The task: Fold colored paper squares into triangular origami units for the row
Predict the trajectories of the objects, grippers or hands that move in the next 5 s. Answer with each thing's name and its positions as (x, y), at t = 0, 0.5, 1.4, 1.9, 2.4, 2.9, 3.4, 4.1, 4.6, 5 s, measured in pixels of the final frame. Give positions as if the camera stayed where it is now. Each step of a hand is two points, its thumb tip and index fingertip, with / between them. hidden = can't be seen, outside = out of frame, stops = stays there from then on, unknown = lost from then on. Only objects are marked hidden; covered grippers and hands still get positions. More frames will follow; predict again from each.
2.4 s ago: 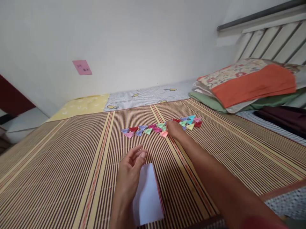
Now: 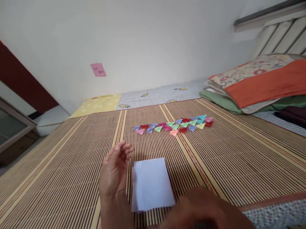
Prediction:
lavender paper square: (152, 184) (152, 184) (149, 176) (155, 153) (128, 144) (129, 145) (129, 146) (131, 146) (130, 146) (141, 145)
left hand: (122, 145)/(124, 142) (123, 145)/(126, 142) (128, 144)/(130, 142) (149, 151)/(146, 154) (118, 148)/(114, 140) (118, 149)/(115, 141) (118, 148)/(115, 141) (119, 148)/(116, 141) (118, 149)/(117, 141) (132, 143)/(129, 142)

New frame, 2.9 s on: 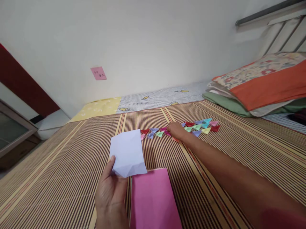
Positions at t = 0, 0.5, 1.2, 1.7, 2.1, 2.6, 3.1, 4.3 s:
lavender paper square: (128, 154) (127, 155) (129, 155) (128, 155) (140, 156) (147, 153) (156, 175) (153, 150)
left hand: (115, 158)/(113, 148) (115, 158)/(112, 149) (116, 158)/(114, 149) (115, 158)/(114, 149) (130, 153)/(127, 151) (137, 156)/(137, 158) (146, 166)/(148, 162) (150, 155)/(147, 163)
right hand: (167, 133)/(167, 128) (173, 124)/(173, 120) (176, 129)/(176, 125) (172, 125)/(172, 122) (156, 137)/(152, 141) (169, 145)/(166, 139) (166, 161)/(164, 160) (162, 155)/(164, 158)

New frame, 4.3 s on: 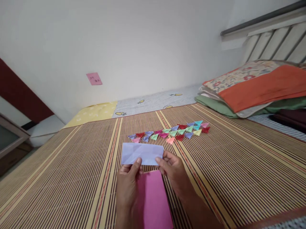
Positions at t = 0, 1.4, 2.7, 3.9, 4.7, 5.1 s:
lavender paper square: (142, 154) (138, 158) (149, 161) (145, 161) (149, 157) (148, 158)
left hand: (142, 159)/(139, 167) (139, 159)/(140, 170) (150, 163)/(151, 168) (142, 160)/(142, 161) (148, 160)/(150, 160) (147, 160)/(149, 158)
right hand: (153, 158)/(155, 161) (161, 157)/(159, 147) (157, 163)/(156, 157) (154, 169)/(150, 171) (157, 160)/(160, 159) (164, 155)/(163, 159)

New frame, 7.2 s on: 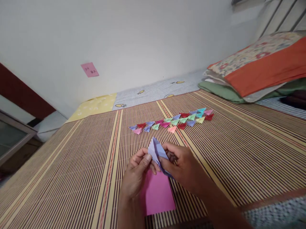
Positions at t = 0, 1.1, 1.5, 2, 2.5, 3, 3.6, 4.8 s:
lavender paper square: (157, 155) (158, 162) (153, 155) (152, 153) (158, 155) (154, 156) (153, 159) (150, 156)
left hand: (153, 154)/(154, 158) (155, 151)/(155, 147) (150, 148)/(146, 143) (150, 148)/(150, 152) (147, 149)/(150, 145) (146, 148)/(153, 149) (145, 148)/(154, 153) (146, 148)/(152, 152)
right hand: (159, 159)/(158, 161) (163, 154)/(154, 149) (158, 151)/(160, 151) (155, 162)/(160, 165) (160, 148)/(163, 154) (162, 146)/(158, 143) (159, 153)/(159, 159) (164, 153)/(160, 151)

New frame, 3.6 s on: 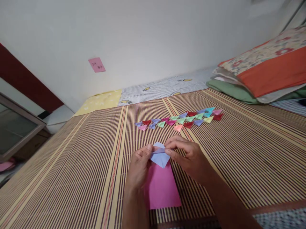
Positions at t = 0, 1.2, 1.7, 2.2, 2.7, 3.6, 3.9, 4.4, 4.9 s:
lavender paper square: (160, 155) (158, 151) outside hidden hidden hidden hidden hidden hidden
left hand: (152, 143)/(161, 149) (153, 144)/(158, 148) (190, 222)/(192, 223) unknown
right hand: (167, 150)/(166, 155) (172, 149)/(168, 147) outside unknown

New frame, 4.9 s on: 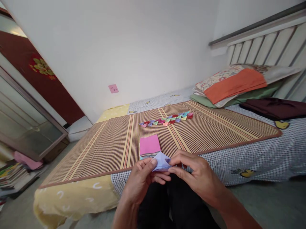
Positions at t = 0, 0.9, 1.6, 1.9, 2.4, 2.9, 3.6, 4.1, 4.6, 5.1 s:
left hand: (160, 159)/(166, 166) (160, 160)/(166, 162) (159, 156)/(164, 163) (156, 156)/(163, 158) (159, 161)/(161, 153) (160, 163)/(160, 156) (163, 161)/(162, 155) (164, 163)/(161, 155) (167, 164)/(162, 156) (164, 164)/(161, 154)
right hand: (170, 166)/(172, 172) (174, 161)/(170, 159) (174, 161)/(173, 166) (175, 161)/(169, 166) (173, 162)/(170, 165) (171, 164)/(168, 161) (171, 164)/(168, 160) (170, 163)/(167, 160) (171, 163)/(167, 159) (171, 163)/(165, 158)

